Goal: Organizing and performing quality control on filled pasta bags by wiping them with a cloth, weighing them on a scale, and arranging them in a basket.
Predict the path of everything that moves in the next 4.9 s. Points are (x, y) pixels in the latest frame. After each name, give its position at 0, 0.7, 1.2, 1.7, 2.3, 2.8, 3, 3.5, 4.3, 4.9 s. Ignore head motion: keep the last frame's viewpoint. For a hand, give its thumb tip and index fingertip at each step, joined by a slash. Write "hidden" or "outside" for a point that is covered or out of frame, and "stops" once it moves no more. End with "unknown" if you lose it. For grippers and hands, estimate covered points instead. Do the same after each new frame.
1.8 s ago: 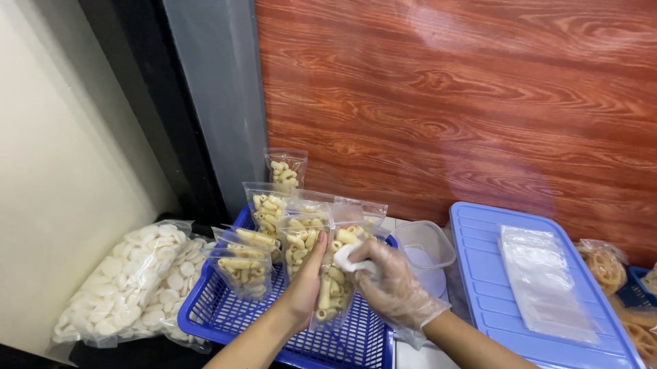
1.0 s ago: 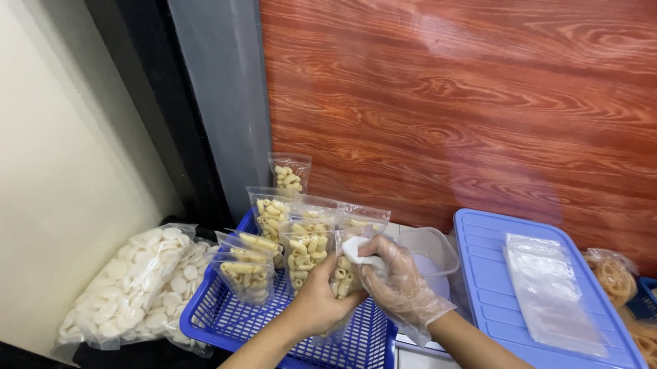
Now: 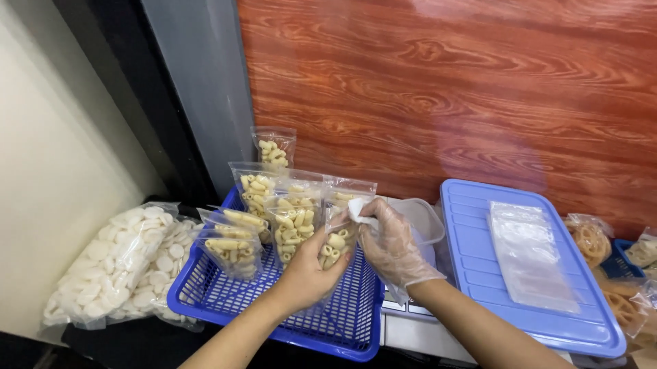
clear zip bag of macaroni: (335, 249) (340, 239) (346, 246) (347, 235) (338, 243) (341, 226) stops
clear zip bag of macaroni: (274, 155) (274, 155) (274, 155) (274, 155) (274, 155) (274, 155) (274, 155) (273, 151) (361, 295) (365, 300)
white wiping cloth: (360, 211) (429, 193) (473, 226) (486, 235) stops
left hand: (352, 254)/(351, 212) (353, 253)/(344, 208) (354, 267)/(352, 247) (338, 254)/(316, 216) (338, 305)/(328, 288) (335, 312)/(324, 299) (328, 306)/(327, 299) (327, 308)/(329, 300) (361, 245)/(364, 240) (370, 252)/(375, 250)
right hand: (366, 228)/(362, 220) (426, 205)/(433, 201) (461, 227)/(472, 206) (383, 224)/(374, 224) (362, 228)/(356, 215) (339, 172)/(333, 167) (298, 142)/(294, 124) (295, 138)/(296, 136) (386, 250)/(386, 256) (384, 263)/(380, 261)

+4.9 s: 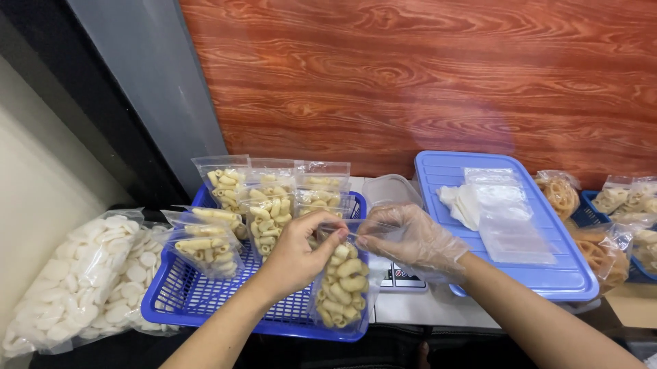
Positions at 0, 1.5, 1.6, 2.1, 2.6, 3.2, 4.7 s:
clear zip bag of macaroni: (344, 282) (325, 258) (324, 256) (325, 250) (323, 251) (317, 243) (399, 188)
left hand: (343, 232)/(348, 230) (323, 225)/(331, 225) (324, 224)/(332, 224) (325, 227)/(331, 227) (323, 231)/(325, 231) (322, 226)/(328, 221) (310, 262)/(319, 243)
right hand: (358, 242)/(354, 240) (347, 229)/(338, 227) (344, 231)/(336, 228) (342, 227)/(338, 229) (344, 229)/(341, 234) (346, 228)/(345, 231) (433, 170)/(428, 175)

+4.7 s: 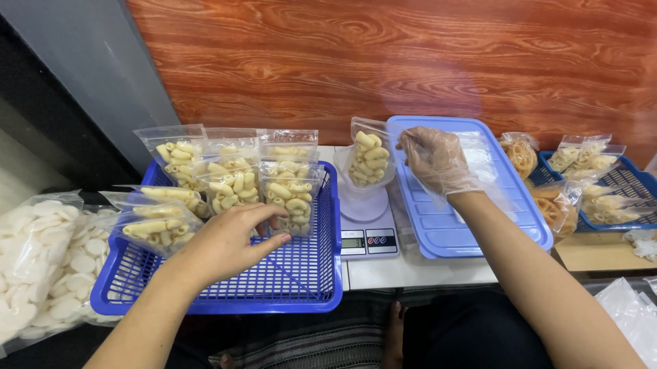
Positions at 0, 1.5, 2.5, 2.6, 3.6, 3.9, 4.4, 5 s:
clear zip bag of macaroni: (369, 156) (371, 155) (366, 142) (327, 198) (295, 196) (247, 174) (258, 181) (278, 212)
white wiping cloth: (425, 168) (425, 168) (425, 168) (417, 166) (355, 150) (261, 243) (251, 203) (278, 160)
left hand: (278, 238)/(287, 217) (280, 244)/(286, 220) (311, 216)/(288, 162) (339, 244)/(302, 170) (305, 197)/(291, 178) (216, 167)/(227, 156) (199, 164)/(232, 161) (264, 187)/(263, 176)
right hand: (402, 135)/(398, 141) (438, 129)/(441, 121) (416, 125)/(411, 112) (385, 160)/(380, 154) (362, 168)/(352, 155) (275, 251)/(257, 250) (278, 210)/(252, 208) (292, 173)/(275, 165)

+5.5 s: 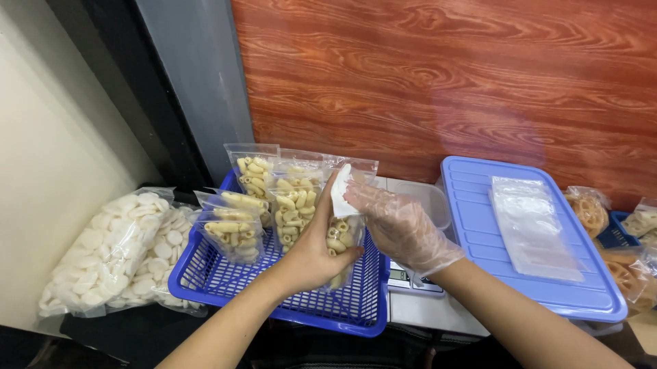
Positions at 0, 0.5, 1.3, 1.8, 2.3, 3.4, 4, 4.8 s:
clear zip bag of macaroni: (342, 231) (343, 222) (334, 198) (309, 181) (296, 181) (330, 227) (334, 231) (294, 205)
white wiping cloth: (344, 193) (353, 181) (371, 182) (309, 227) (304, 228) (336, 191) (345, 177) (485, 183)
left hand: (364, 249)/(336, 166) (357, 254)/(347, 170) (341, 203)/(290, 158) (296, 181)/(306, 164) (272, 166)/(319, 159) (350, 228)/(344, 203) (355, 238)/(350, 201) (313, 198)/(302, 190)
right hand: (364, 204)/(346, 190) (357, 191)/(342, 188) (371, 203)/(360, 191) (328, 234)/(312, 230) (319, 241)/(309, 233) (358, 206)/(341, 200) (364, 195)/(351, 183) (505, 195)/(496, 197)

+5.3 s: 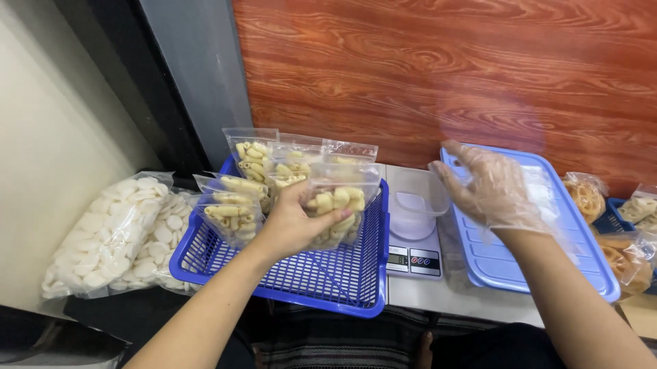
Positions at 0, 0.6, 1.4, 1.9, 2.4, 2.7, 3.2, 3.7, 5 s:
clear zip bag of macaroni: (337, 205) (359, 229) (422, 182) (380, 186) (377, 198) (361, 190) stops
white wiping cloth: (489, 182) (493, 198) stops
bunch of three macaroni bags: (231, 208) (231, 208) (231, 208) (231, 208) (231, 208) (231, 208) (231, 208) (182, 254) (225, 214)
left hand: (356, 217)/(346, 189) (358, 257)/(358, 228) (355, 252)/(350, 235) (350, 256)/(344, 239) (349, 257)/(344, 241) (343, 249)/(337, 240) (271, 192)/(272, 186) (214, 177)/(219, 182) (244, 210)/(227, 171)
right hand: (441, 168)/(447, 149) (367, 200)/(386, 213) (418, 185)/(422, 188) (374, 171)/(379, 168) (364, 183)/(363, 176) (374, 168)/(386, 148) (330, 193)/(321, 183) (218, 293)/(212, 263) (263, 167)/(253, 162)

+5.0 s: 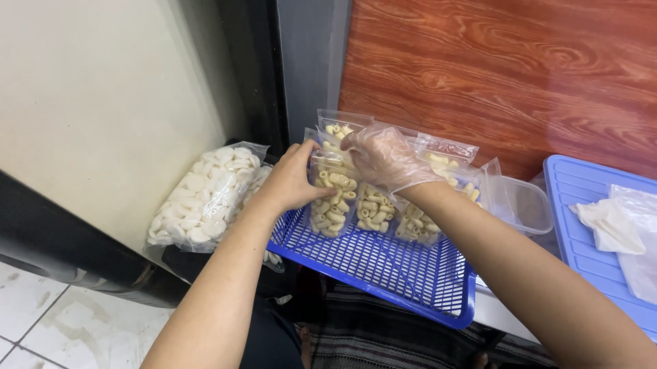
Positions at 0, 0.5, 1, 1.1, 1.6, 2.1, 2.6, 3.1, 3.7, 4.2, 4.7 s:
left hand: (334, 193)/(322, 152) (305, 173)/(307, 156) (318, 174)/(309, 152) (319, 177)/(310, 154) (315, 168)/(311, 160) (319, 179)/(306, 152) (318, 176)/(306, 135) (308, 170)/(308, 143) (308, 163)/(313, 134) (308, 132)/(295, 131) (316, 143)/(295, 149)
right hand: (353, 153)/(345, 146) (354, 157)/(352, 147) (357, 152)/(352, 145) (354, 151)/(350, 143) (335, 143)/(338, 141) (344, 140)/(340, 134) (353, 132)/(356, 118) (348, 249)/(332, 250) (319, 236)/(316, 227) (378, 261)/(396, 262) (457, 286)/(461, 271)

